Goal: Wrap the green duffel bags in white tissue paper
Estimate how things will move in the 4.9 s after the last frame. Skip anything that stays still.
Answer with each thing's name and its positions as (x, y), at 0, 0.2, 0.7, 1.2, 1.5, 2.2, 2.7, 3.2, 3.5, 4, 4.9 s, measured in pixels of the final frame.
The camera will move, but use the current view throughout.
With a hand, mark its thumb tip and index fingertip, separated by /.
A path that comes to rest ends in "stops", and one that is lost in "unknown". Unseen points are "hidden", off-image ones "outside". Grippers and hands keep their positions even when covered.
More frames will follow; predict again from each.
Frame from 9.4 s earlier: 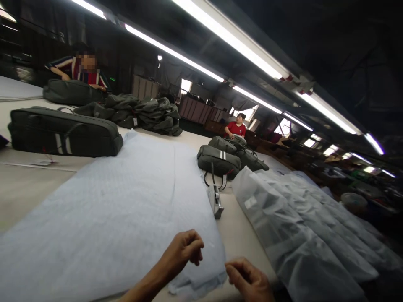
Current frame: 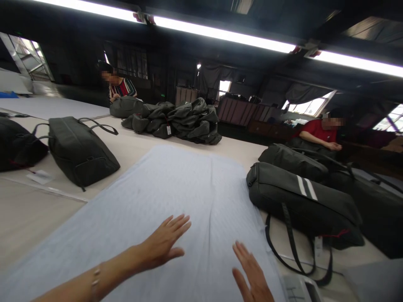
white tissue paper sheet: (157, 226) (168, 215) (175, 214) stops
left hand: (177, 255)/(184, 232) (208, 215)/(207, 197) (191, 193)/(194, 187) (200, 213)/(200, 196) (201, 217)/(201, 201) (199, 225)/(195, 206) (200, 198)/(195, 188) (202, 201)/(195, 188) (203, 201)/(195, 188) (205, 201)/(197, 187) (206, 199)/(202, 190)

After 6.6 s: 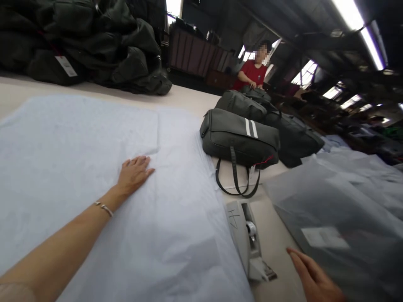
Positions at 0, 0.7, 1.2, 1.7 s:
piece of clear tape: hidden (267, 260) (222, 219) (178, 177)
right hand: (290, 257)/(288, 251) (265, 254)/(259, 259) unknown

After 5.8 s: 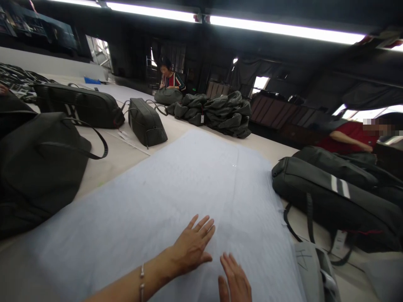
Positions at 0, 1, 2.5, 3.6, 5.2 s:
left hand: (213, 262)/(215, 235) (207, 268)/(214, 238) (218, 268)/(218, 231) (217, 268)/(218, 231) outside/(201, 289)

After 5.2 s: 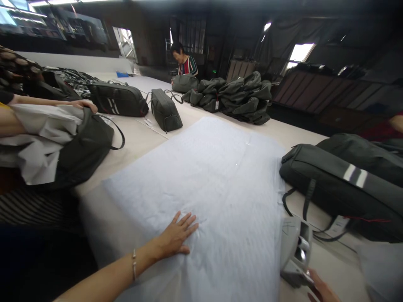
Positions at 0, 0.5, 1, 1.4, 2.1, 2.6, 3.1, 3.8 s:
piece of clear tape: hidden hidden (248, 250) (204, 210) (201, 217) (206, 219) (201, 219) (203, 212)
left hand: (188, 252)/(199, 226) (189, 255)/(199, 225) (190, 256)/(199, 225) (189, 252)/(194, 219) (196, 222)/(198, 212) (205, 221)/(207, 220) (196, 211)/(198, 215) (200, 207)/(201, 209)

